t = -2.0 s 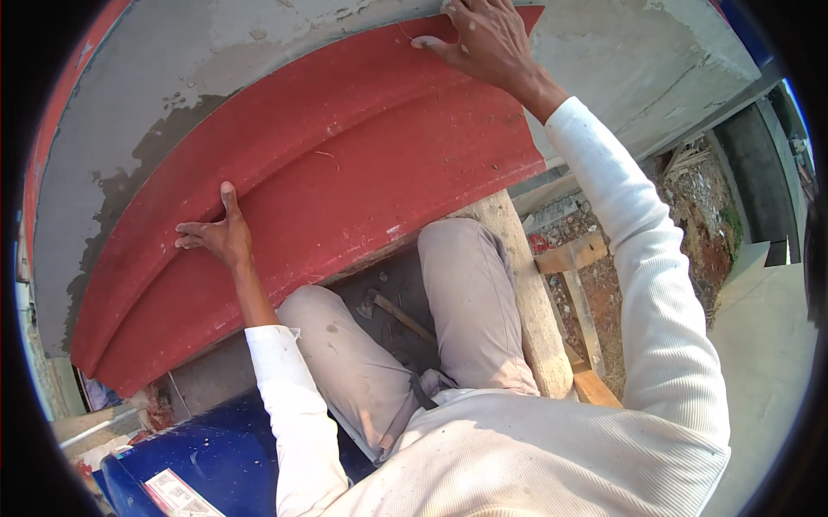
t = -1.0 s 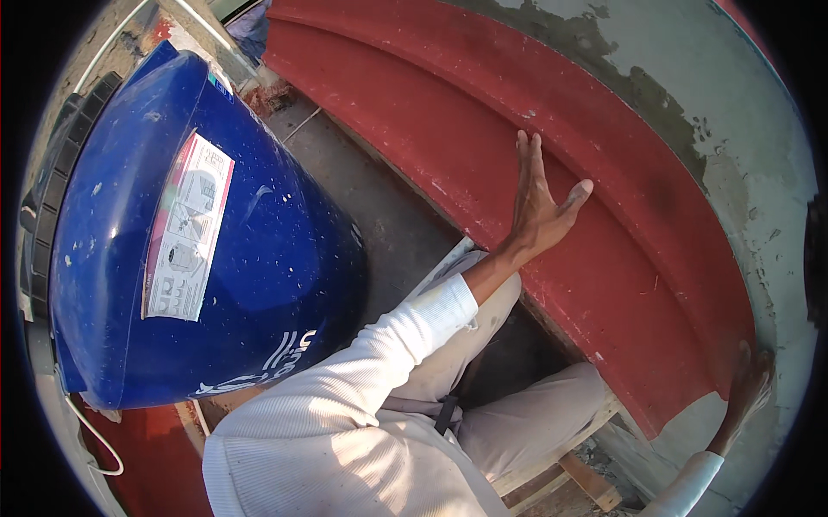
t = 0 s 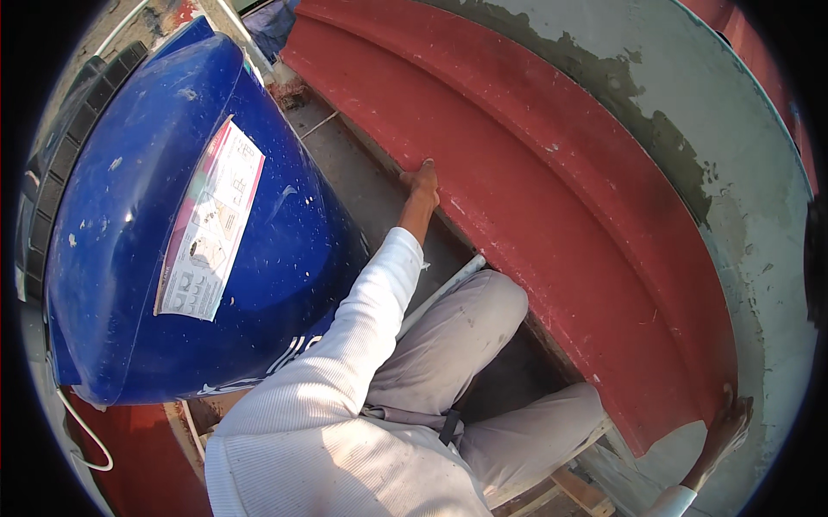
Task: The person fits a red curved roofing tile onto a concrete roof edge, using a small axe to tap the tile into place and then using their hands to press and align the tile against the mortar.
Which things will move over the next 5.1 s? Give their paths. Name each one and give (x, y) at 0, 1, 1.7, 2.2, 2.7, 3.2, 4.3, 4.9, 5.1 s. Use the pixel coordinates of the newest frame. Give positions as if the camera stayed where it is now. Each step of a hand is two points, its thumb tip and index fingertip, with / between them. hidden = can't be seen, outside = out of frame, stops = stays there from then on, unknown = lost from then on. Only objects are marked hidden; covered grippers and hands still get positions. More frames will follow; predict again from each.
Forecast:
red curved roofing tile: (537, 184) (581, 238) (676, 354) (690, 376) (684, 386) (668, 330) (568, 209) (551, 193) (553, 197)
left hand: (435, 149)/(415, 165) (402, 131)/(405, 133) (613, 307)/(611, 299) (614, 410)/(632, 400) (617, 419)/(643, 408) (607, 415)/(639, 396) (490, 202)/(439, 173) (449, 180)/(451, 187) (463, 189)/(462, 194)
right hand: (733, 384)/(744, 387) (733, 359)/(738, 379) (742, 352)/(741, 356) (737, 348)/(743, 342) (744, 339)/(752, 332) (748, 352)/(747, 357) (739, 363)/(754, 368) stops

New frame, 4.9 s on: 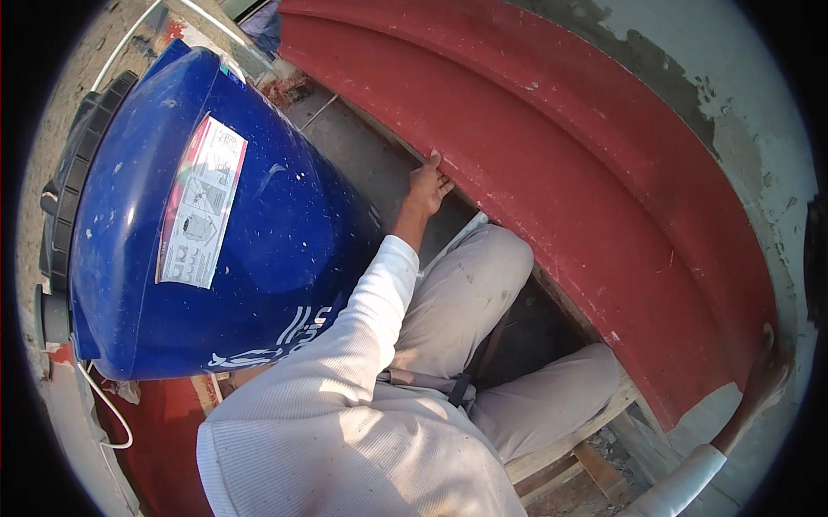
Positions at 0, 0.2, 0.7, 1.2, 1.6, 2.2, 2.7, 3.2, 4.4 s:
red curved roofing tile: (537, 142) (539, 146) (581, 176) (632, 224) (631, 230) (558, 155) (552, 138) (540, 136) (531, 139)
left hand: (438, 146)/(444, 153) (451, 152)/(455, 158) (458, 155)/(453, 161) (459, 150)/(455, 155) (473, 167)/(465, 175) (495, 94)/(459, 94) (507, 62)/(456, 64) (501, 63)/(454, 62) (431, 74)/(406, 77)
right hand: (770, 324)/(783, 334) (769, 325)/(781, 335) (770, 320)/(779, 334) (764, 329)/(766, 356) (764, 327)/(766, 350) (773, 319)/(781, 332) stops

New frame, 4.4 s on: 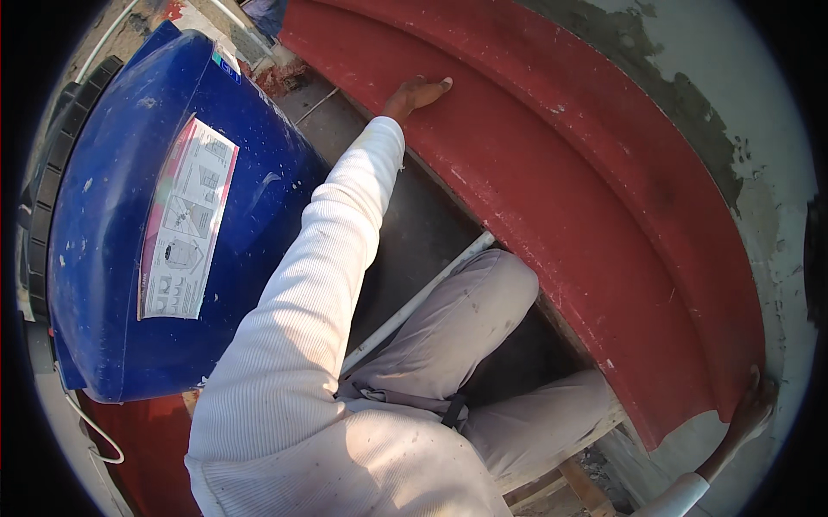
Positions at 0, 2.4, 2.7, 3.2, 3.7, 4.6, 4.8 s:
left hand: (446, 78)/(419, 77) (443, 143)/(440, 158) (443, 144)/(439, 157) (446, 149)/(439, 158) (444, 147)/(438, 156) stops

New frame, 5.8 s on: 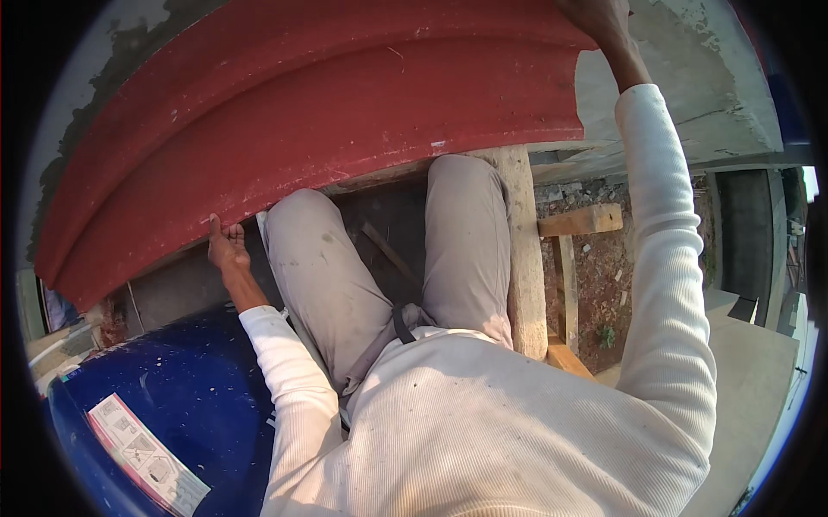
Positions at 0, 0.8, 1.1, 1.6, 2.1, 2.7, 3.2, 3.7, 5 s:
red curved roofing tile: (298, 97) (334, 70) (343, 70) (335, 71) (355, 63) (341, 69) (348, 69) (336, 75) (335, 79)
left hand: (214, 208)/(219, 215) (258, 154)/(256, 154) (453, 138)/(440, 132) (449, 139)/(432, 139) (488, 138)/(468, 129) (486, 137)/(466, 126) (486, 136)/(466, 132) (482, 133)/(463, 126) (481, 131)/(462, 124)
right hand: outside outside/(580, 4) (566, 3)/(583, 9) (568, 120)/(564, 131) (565, 124)/(556, 128) (557, 118)/(556, 134) (553, 121)/(558, 135) (552, 117)/(556, 131) (541, 120)/(555, 129)

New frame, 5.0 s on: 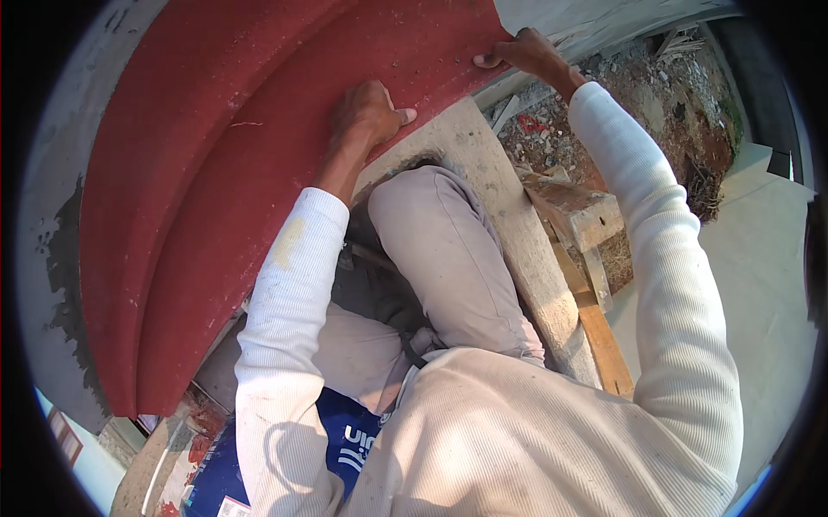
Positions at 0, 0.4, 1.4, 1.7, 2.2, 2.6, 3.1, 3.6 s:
red curved roofing tile: (226, 162) (221, 159) (221, 162) (218, 160) (219, 162) (218, 171) (226, 189) (225, 207)
left hand: (411, 111)/(385, 114) (409, 107)/(382, 107) (395, 115)/(373, 110) (404, 114)/(374, 112) (404, 109)/(373, 106) (407, 116)/(378, 120) (416, 118)/(392, 126) (422, 123)/(407, 123)
right hand: (483, 55)/(507, 54) (480, 49)/(502, 51) (381, 79)/(394, 73) (415, 46)/(430, 48) (492, 49)/(478, 61) (481, 54)/(480, 59) (498, 72)/(491, 73) (508, 62)/(501, 60)

